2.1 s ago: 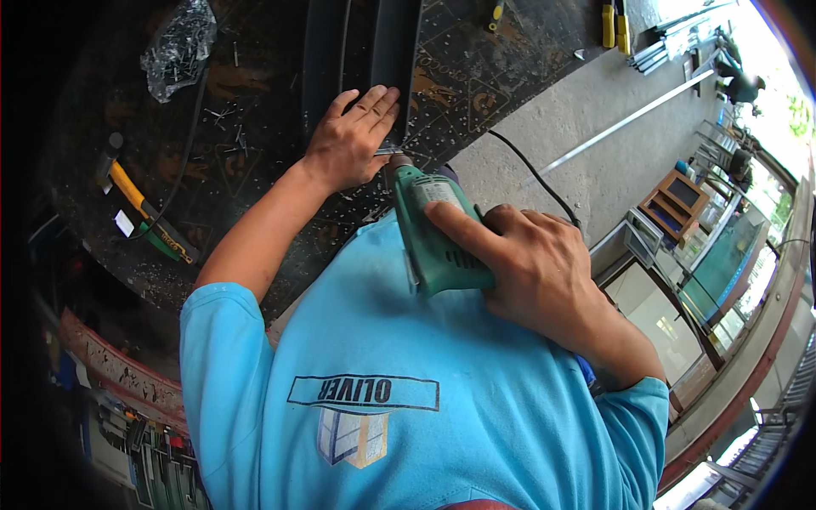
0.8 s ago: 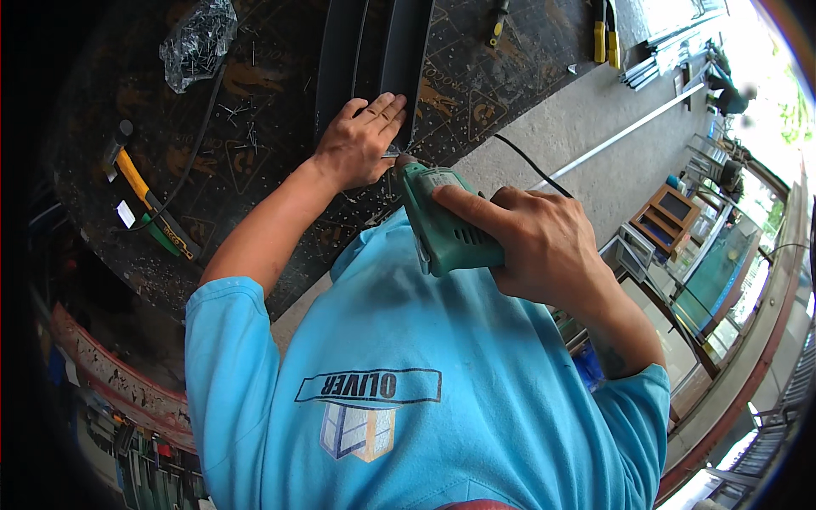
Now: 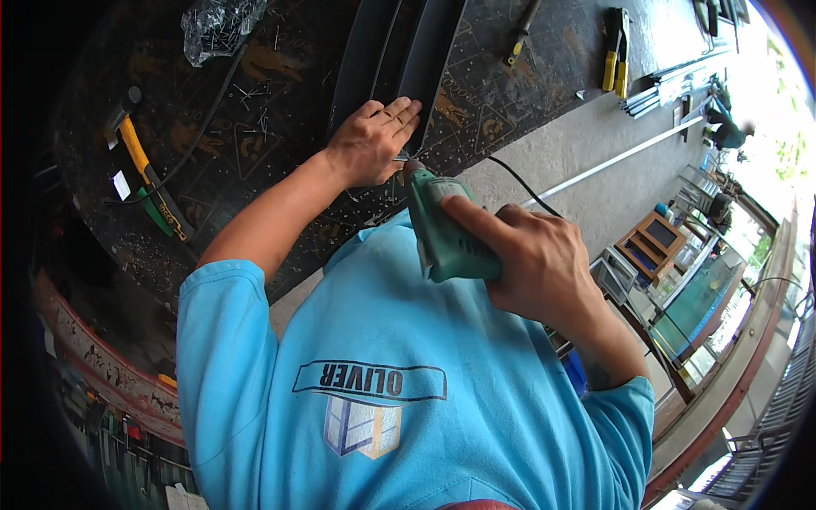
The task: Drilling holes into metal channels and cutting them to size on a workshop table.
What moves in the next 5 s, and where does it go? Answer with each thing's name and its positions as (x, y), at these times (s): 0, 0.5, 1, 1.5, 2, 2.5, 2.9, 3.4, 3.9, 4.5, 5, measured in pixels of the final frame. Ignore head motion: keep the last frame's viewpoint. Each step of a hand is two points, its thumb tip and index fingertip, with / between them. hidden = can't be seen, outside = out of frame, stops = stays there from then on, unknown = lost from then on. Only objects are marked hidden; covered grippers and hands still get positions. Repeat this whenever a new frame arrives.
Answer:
green electric drill: (446, 224) (482, 193) (495, 212) (625, 120) (573, 31) stops
yellow-handled rivet gun: (617, 54) (617, 54) (617, 54) (617, 54) (617, 54) (618, 47) (696, 125) (538, 242) (551, 262) (494, 220) (465, 207)
long black metal channel: (430, 60) (447, 50) (447, 47) (431, 28) outside stops
left hand: (404, 158)/(413, 119) (403, 160)/(417, 123) (408, 158)/(418, 121) (406, 158)/(410, 118) (265, 143)/(254, 139) (251, 146)/(241, 150) (347, 99)/(323, 71) (397, 86)/(395, 69) (533, 219)/(482, 133) (477, 164)/(470, 158) (448, 148)/(456, 150)
right hand: (498, 266)/(453, 200) (513, 239)/(510, 164) (502, 267)/(522, 202) (618, 167)/(606, 139) (571, 50)/(545, 47) (599, 52)/(601, 54) (655, 166)/(669, 133) (523, 266)/(526, 222) (539, 286)/(536, 247) (514, 228)/(512, 200) (488, 231)/(492, 206)

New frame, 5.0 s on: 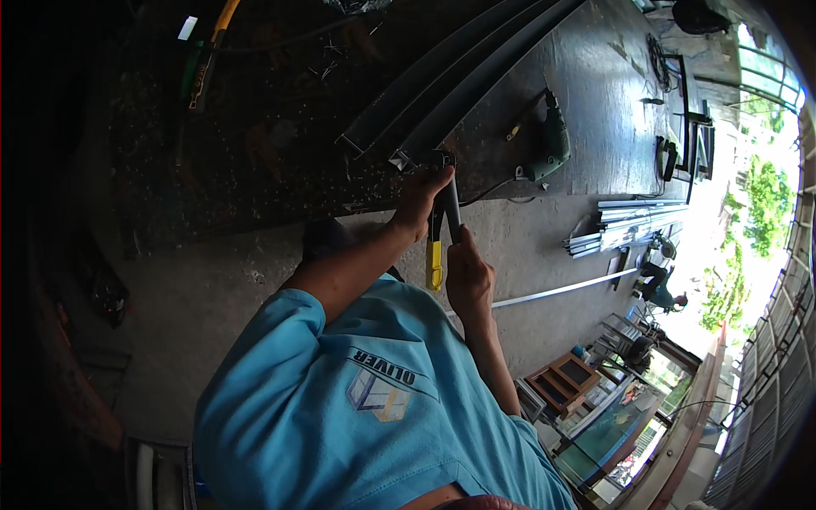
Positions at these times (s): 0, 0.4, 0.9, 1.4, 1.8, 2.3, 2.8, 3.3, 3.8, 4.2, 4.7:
yellow-handled rivet gun: (445, 214) (440, 211) (438, 206) (438, 202) (439, 205) (441, 200) (439, 203) (437, 203) (434, 199) (429, 201) (426, 204)
long black metal channel: (482, 79) (482, 79) (482, 79) (470, 83) (473, 85) (476, 87) (472, 84) (472, 88) (460, 97) (460, 94) (466, 91)
left hand: (446, 167)/(447, 178) (441, 177)/(448, 183) (437, 172)/(446, 180) (433, 180)/(424, 174) (438, 173)/(422, 173) (446, 173)/(424, 168) (446, 168)/(420, 165) (450, 163)/(433, 164) (430, 157)/(429, 162) (430, 159)/(426, 157) (437, 165)/(431, 162)
right hand: (454, 250)/(464, 227) (454, 261)/(464, 233) (457, 259)/(463, 228) (467, 260)/(472, 233) (471, 260)/(476, 233) (470, 249)/(473, 222) (461, 252)/(472, 230) (430, 259)/(437, 256) (427, 255)/(427, 262) (426, 271)/(436, 271) (416, 263)/(424, 262)

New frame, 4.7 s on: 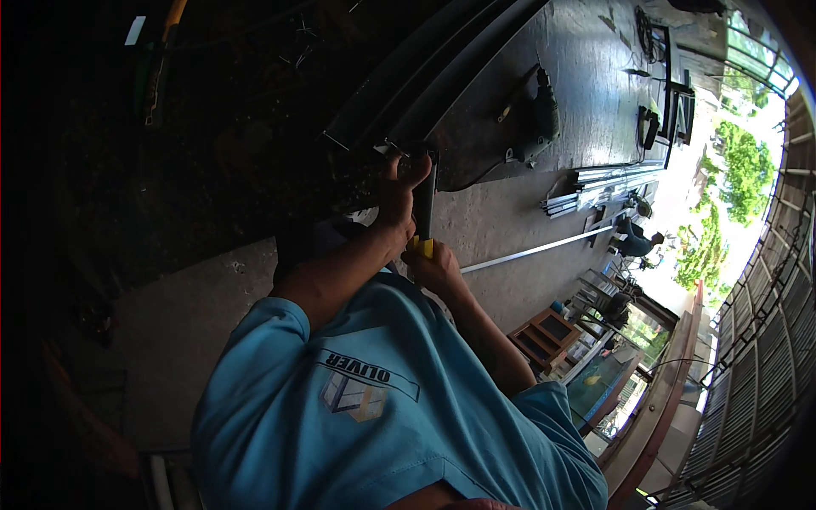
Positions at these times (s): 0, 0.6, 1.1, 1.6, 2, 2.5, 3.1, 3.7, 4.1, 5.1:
green electric drill: (544, 112) (544, 112) (544, 112) (544, 112) (544, 114) (538, 149) (499, 166) (500, 164) (496, 167) (539, 180)
yellow-handled rivet gun: (423, 207) (426, 204) (585, 230) (582, 163) (569, 124) stops
long black metal channel: (456, 71) (457, 67) (450, 71) (450, 71) (450, 71) (450, 71) (433, 97) (431, 100) (435, 96) (441, 97)
long black metal channel: (396, 66) (396, 66) (396, 66) (396, 66) (417, 47) (420, 44) (406, 54) (419, 51) stops
left hand: (429, 157)/(418, 149) (423, 153)/(415, 148) (392, 173)/(394, 176) (368, 166)/(358, 161) (346, 149)/(337, 128) (376, 154)/(379, 149) (365, 149)/(406, 126) (367, 148)/(403, 129) (369, 146)/(405, 126) (374, 150)/(409, 129)
right hand: (409, 255)/(416, 252) (400, 256)/(404, 250) (545, 252)/(556, 240) (557, 165)/(556, 162) (523, 125)/(545, 132) (520, 169)/(511, 165) (476, 187)/(468, 187) (475, 187)/(467, 187) (470, 184)/(469, 179) (524, 245)/(525, 210)

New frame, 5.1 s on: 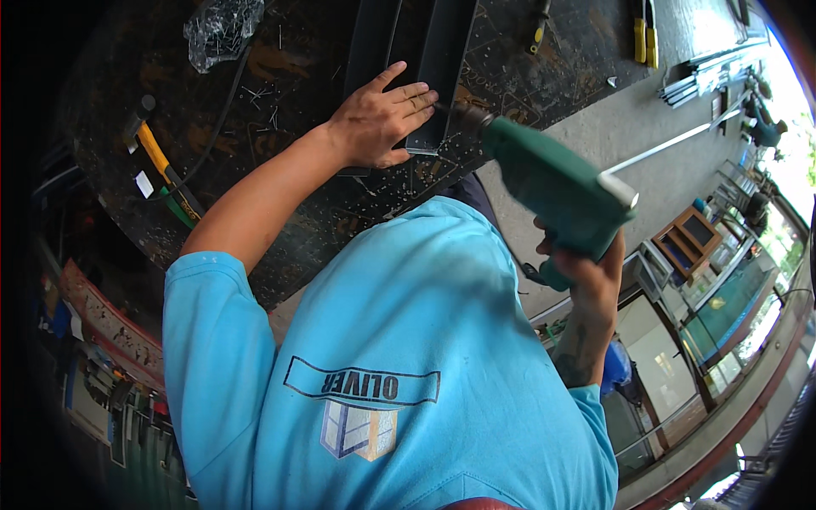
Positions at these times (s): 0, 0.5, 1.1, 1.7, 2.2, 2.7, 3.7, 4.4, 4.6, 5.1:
green electric drill: (558, 189) (495, 213) (515, 221) (478, 193) (412, 184) (392, 171) (393, 167) (392, 163) (392, 166) (400, 161)
long black metal channel: (444, 57) (438, 48) (436, 50) (435, 38) (429, 22) (423, 9) hidden (412, 9) (414, 8) (409, 1)
left hand: (403, 147)/(428, 109) (411, 138)/(412, 124) (407, 127)/(402, 126) (408, 129)/(427, 81) (407, 128)/(428, 85) (416, 126)/(432, 88) unknown
right hand: (569, 253)/(582, 189) (523, 272)/(545, 194) (536, 280)/(563, 203) (513, 258)/(529, 176) (500, 262)/(440, 160) (480, 249)/(410, 167) (441, 245)/(397, 180) (437, 241)/(395, 175) (439, 239)/(399, 175) (459, 246)/(404, 172)

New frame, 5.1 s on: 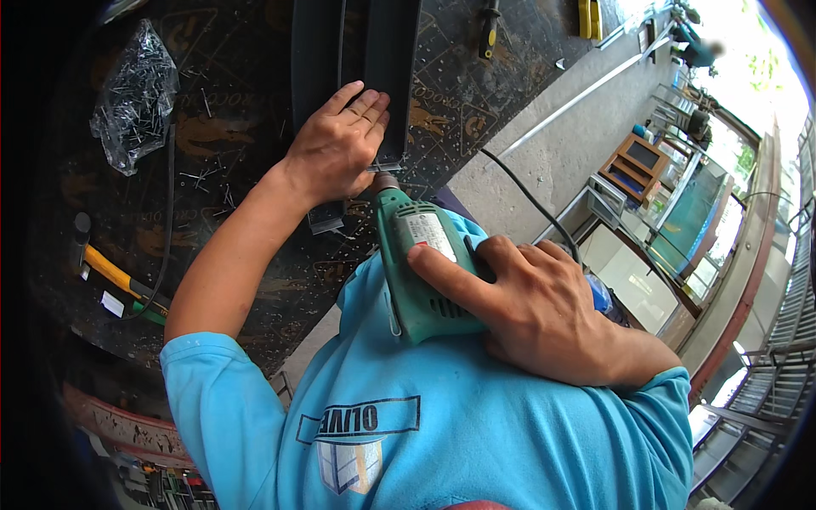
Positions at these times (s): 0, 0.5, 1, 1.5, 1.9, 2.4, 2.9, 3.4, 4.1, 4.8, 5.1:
green electric drill: (422, 260) (489, 220) (629, 103) (552, 4) stops
yellow-handled rivet gun: (590, 17) (590, 17) (590, 17) (590, 17) outside outside (705, 86) (602, 276) (550, 250) (518, 281) (473, 273)
long black metal channel: (390, 59) (418, 57) (487, 57) (639, 46) stops
left hand: (368, 166)/(381, 115) (368, 161)/(384, 113) (371, 165)/(381, 115) (374, 163)/(375, 155) (372, 186)/(369, 191) (274, 190)/(266, 182) (209, 200)/(203, 193) (370, 97)/(377, 99) (474, 178)/(481, 167) (500, 218)/(439, 187) (432, 199)/(435, 197)
right hand: (481, 304)/(420, 259) (518, 271)/(514, 190) (623, 153)/(614, 109) (543, 15)/(518, 5) (569, 15)/(589, 15) (564, 4)/outside (663, 97)/(656, 79) (554, 255)/(566, 220) (549, 275)/(552, 250) (517, 264)/(516, 231) (480, 250)/(480, 215)

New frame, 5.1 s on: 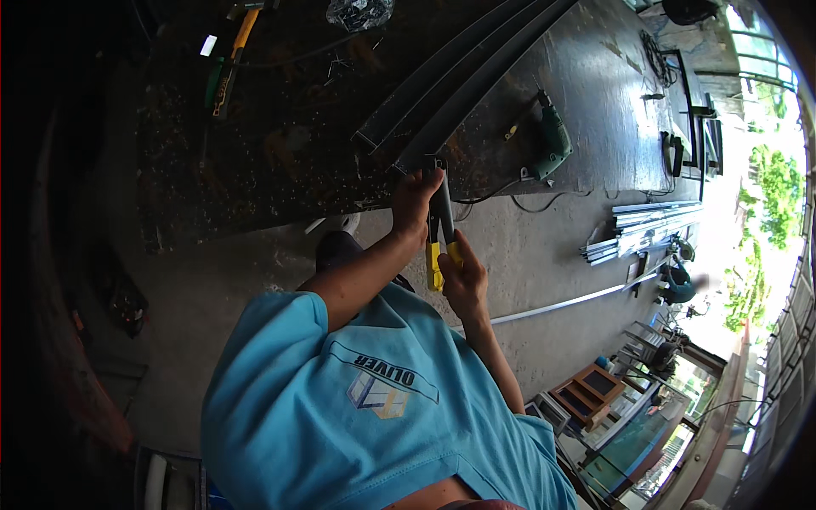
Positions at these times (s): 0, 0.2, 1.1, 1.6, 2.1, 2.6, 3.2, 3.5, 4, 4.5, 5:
yellow-handled rivet gun: (441, 222) (432, 218) (428, 218) (427, 215) (431, 219) (423, 215) (439, 212) (582, 232) (596, 218) (597, 147) (596, 147)
long black metal channel: (473, 85) (470, 87) (481, 86) (475, 77) (478, 79) (469, 81) (482, 79) (489, 73) (492, 35) (519, 24) (545, 39)
long black metal channel: (432, 71) (432, 71) (432, 71) (432, 71) (432, 71) (432, 71) (432, 71) (432, 71) (486, 25) (525, 11) (556, 24)
left hand: (437, 171)/(436, 181) (432, 170)/(431, 181) (428, 173)/(437, 196) (423, 166)/(436, 193) (423, 166)/(437, 187) (418, 170)/(431, 192) (425, 181)/(439, 196) (442, 180)/(436, 159) (395, 146)/(397, 133) (398, 147)/(391, 136) (407, 237)/(394, 226)
right hand: (443, 259)/(455, 236) (437, 260)/(451, 237) (427, 270)/(437, 265) (421, 267)/(432, 262) (426, 264)/(432, 266) (434, 266)/(445, 256) (433, 258)/(442, 251) (544, 257)/(558, 249) (583, 223)/(585, 217) (569, 146)/(576, 144) (550, 58)/(500, 38)

